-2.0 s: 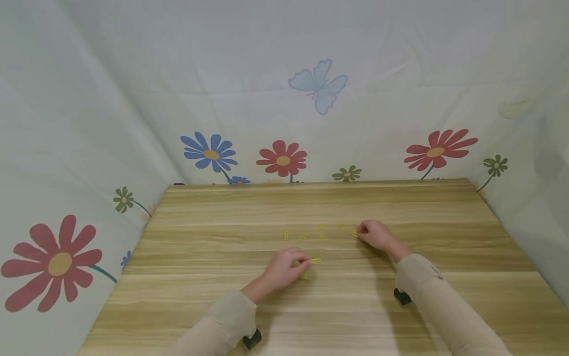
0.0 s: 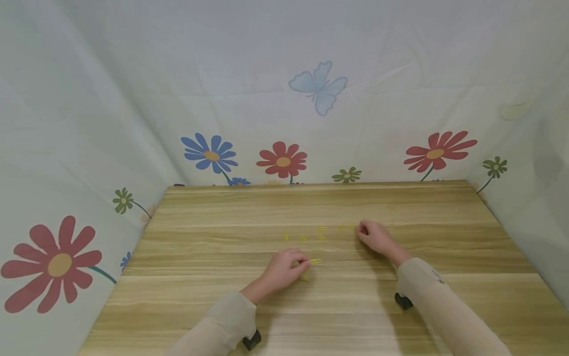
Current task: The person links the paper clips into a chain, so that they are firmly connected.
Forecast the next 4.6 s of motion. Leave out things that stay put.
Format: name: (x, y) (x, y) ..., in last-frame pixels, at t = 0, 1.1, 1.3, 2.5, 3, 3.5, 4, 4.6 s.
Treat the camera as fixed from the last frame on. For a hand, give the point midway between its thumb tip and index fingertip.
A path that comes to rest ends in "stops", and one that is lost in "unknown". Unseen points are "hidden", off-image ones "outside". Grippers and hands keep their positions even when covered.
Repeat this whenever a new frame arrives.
yellow paper clip: (356, 229) (351, 231) (353, 226) (352, 229) (353, 229) (355, 230) (342, 234) (324, 247)
right hand: (351, 232) (345, 232) (343, 227) (344, 228) (346, 228) (348, 228) (337, 233) (321, 246)

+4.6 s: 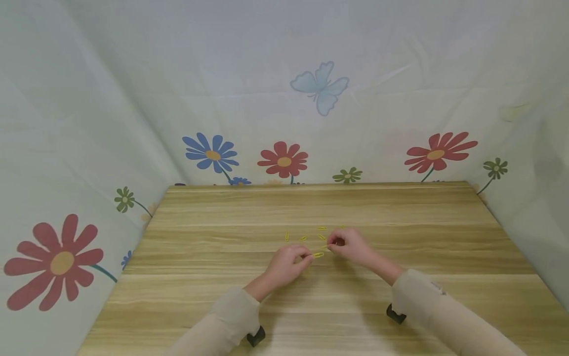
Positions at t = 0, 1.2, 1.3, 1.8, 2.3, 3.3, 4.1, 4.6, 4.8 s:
yellow paper clip chain: (313, 261) (310, 258) (309, 258) (308, 263) (311, 267) (310, 273) (306, 273) stops
yellow paper clip: (325, 247) (320, 251) (320, 251) (319, 255) (319, 259) (319, 264) hidden hidden hidden
right hand: (322, 245) (318, 249) (319, 249) (319, 253) (316, 256) (319, 260) (336, 235) (336, 230) (335, 228)

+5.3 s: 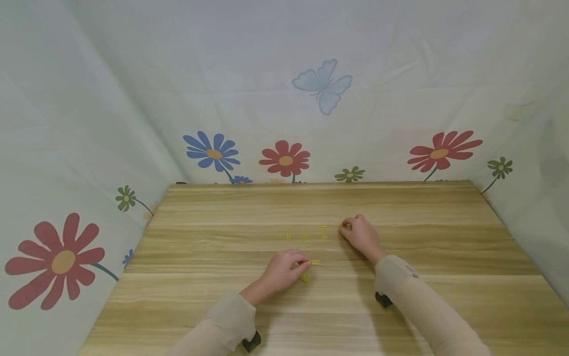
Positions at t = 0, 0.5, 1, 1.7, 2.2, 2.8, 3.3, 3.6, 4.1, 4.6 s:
yellow paper clip: (343, 226) (343, 227) (343, 227) (340, 230) (338, 233) (328, 240) (320, 250) (319, 252) stops
right hand: (334, 226) (335, 226) (335, 227) (337, 229) (334, 232) (325, 240) (319, 248) (315, 250) (316, 251) (320, 253)

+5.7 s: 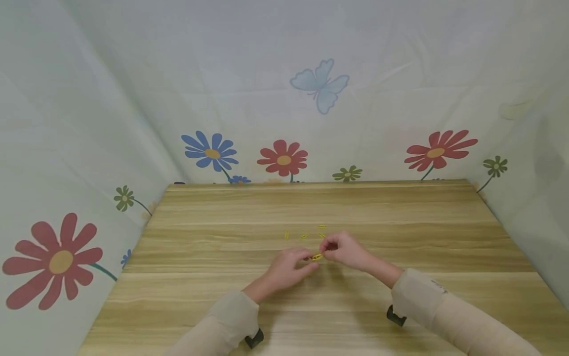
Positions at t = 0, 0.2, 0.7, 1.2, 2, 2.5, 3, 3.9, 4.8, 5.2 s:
yellow paper clip chain: (312, 264) (313, 265) (310, 267) (302, 269) stops
yellow paper clip: (322, 236) (322, 236) (322, 236) (322, 236) (323, 236) (321, 241) (318, 234) (319, 238) (321, 241) (315, 246)
left hand: (311, 260) (311, 262) (307, 262) (297, 258) stops
right hand: (316, 253) (317, 255) (317, 253) (325, 230) (317, 234) (316, 243) (311, 234) (316, 238) (318, 240) (312, 243)

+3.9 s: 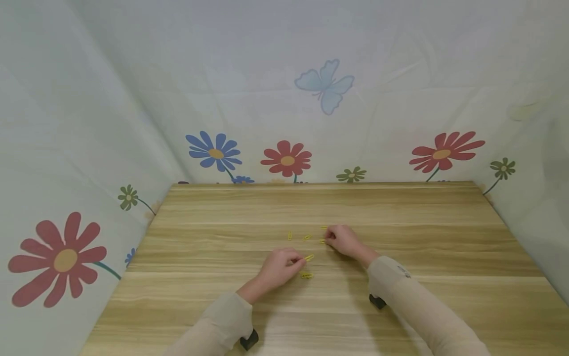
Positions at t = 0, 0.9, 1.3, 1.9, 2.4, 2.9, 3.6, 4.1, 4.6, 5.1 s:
yellow paper clip: (323, 239) (324, 242) (318, 247) (311, 251) (316, 253) (316, 253) (313, 254) (315, 254) hidden hidden
right hand: (319, 239) (322, 241) (315, 244) (309, 249) (315, 250) (314, 250) (311, 250) (312, 251) (322, 243) (328, 230)

